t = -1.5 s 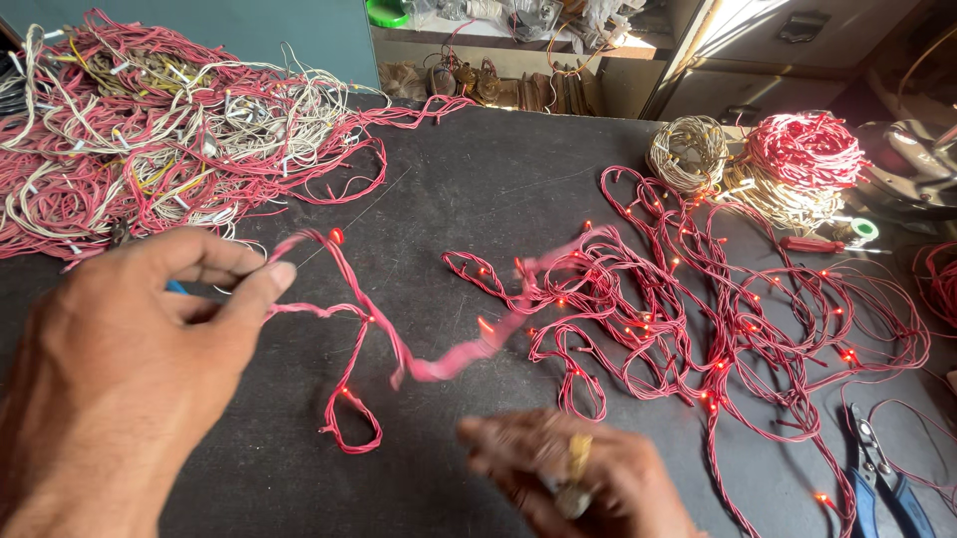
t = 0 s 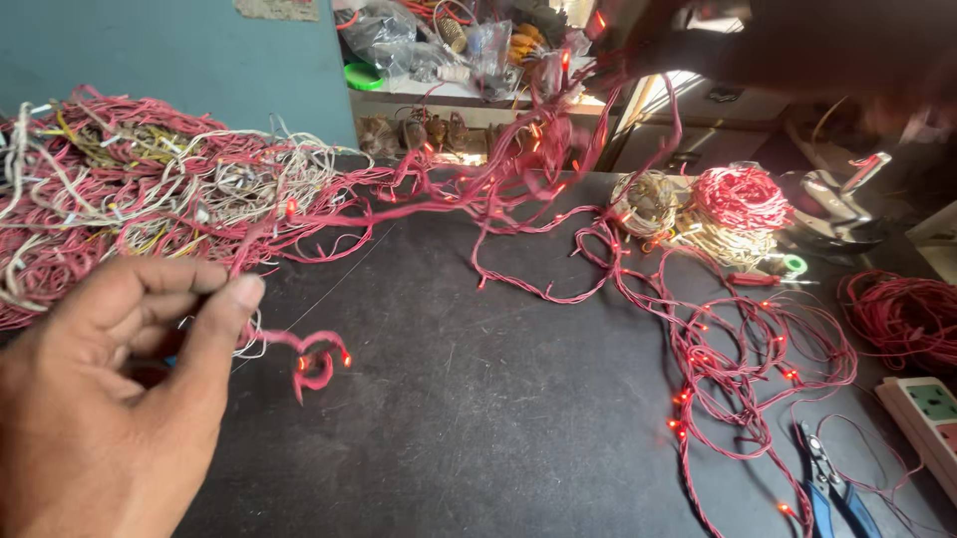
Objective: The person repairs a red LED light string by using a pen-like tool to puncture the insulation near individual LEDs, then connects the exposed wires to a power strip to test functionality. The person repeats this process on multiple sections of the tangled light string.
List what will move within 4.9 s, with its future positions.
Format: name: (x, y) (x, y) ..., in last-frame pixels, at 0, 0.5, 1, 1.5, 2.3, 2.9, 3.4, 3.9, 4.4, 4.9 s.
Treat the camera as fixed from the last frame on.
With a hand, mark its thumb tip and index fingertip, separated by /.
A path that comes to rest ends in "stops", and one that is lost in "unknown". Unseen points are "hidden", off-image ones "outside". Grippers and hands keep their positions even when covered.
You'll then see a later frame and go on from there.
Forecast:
red LED light string: (598, 247) (597, 348) (581, 347) (607, 328) (584, 338) (589, 354) (573, 353) (575, 352) (582, 356) (591, 356)
pen-like tool: hidden hidden (679, 486) (842, 328) (613, 425) (570, 448) (531, 468) (566, 474) (596, 507) (654, 493)
left hand: (246, 293)/(223, 287) (267, 445)/(252, 440) (262, 455)/(237, 453) (94, 429)/(76, 441) (169, 423)/(153, 421) (92, 407)/(69, 406) (191, 416)/(181, 417) (180, 450)/(166, 455) (264, 500)/(237, 447) (535, 512)/(520, 475)
right hand: (639, 60)/(620, 39) (630, 495)/(612, 480) (610, 488)/(619, 453) (775, 312)/(776, 324) (573, 438)/(559, 422) (644, 497)/(657, 484) (484, 481)/(487, 441) (518, 471)/(512, 457) (584, 523)/(551, 506) (615, 484)/(590, 457)

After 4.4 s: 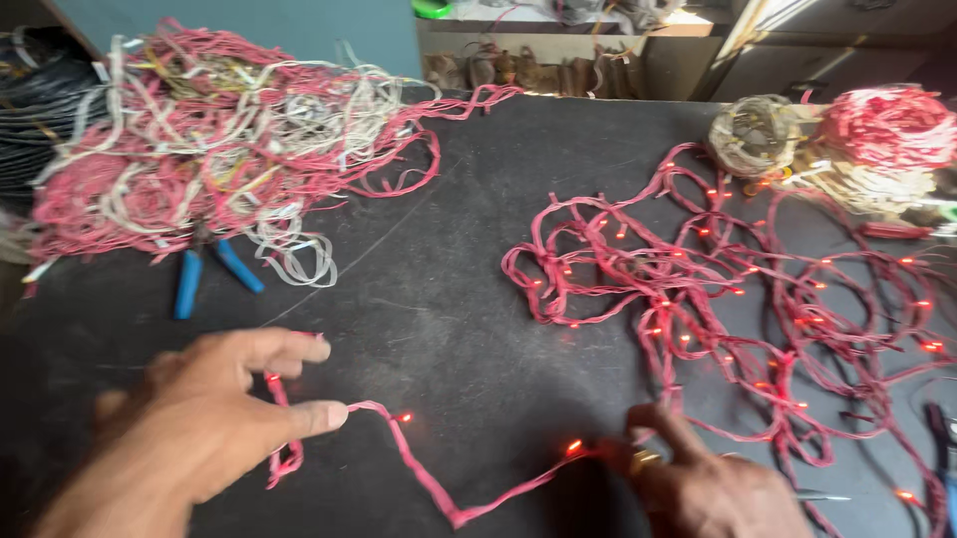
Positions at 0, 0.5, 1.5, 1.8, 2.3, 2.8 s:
pen-like tool: (665, 466) (739, 460) (703, 472) (807, 374) (728, 412) (720, 410)
left hand: (334, 418)/(310, 368) (603, 463)/(588, 424) (589, 416)/(594, 427) (588, 416)/(586, 421) (591, 417)/(579, 417) (598, 424)/(579, 428)
right hand: (650, 481)/(614, 459) (693, 446)/(665, 415) (647, 457)/(636, 443) (834, 334)/(762, 361) (845, 388)/(772, 410) (817, 386)/(753, 411)

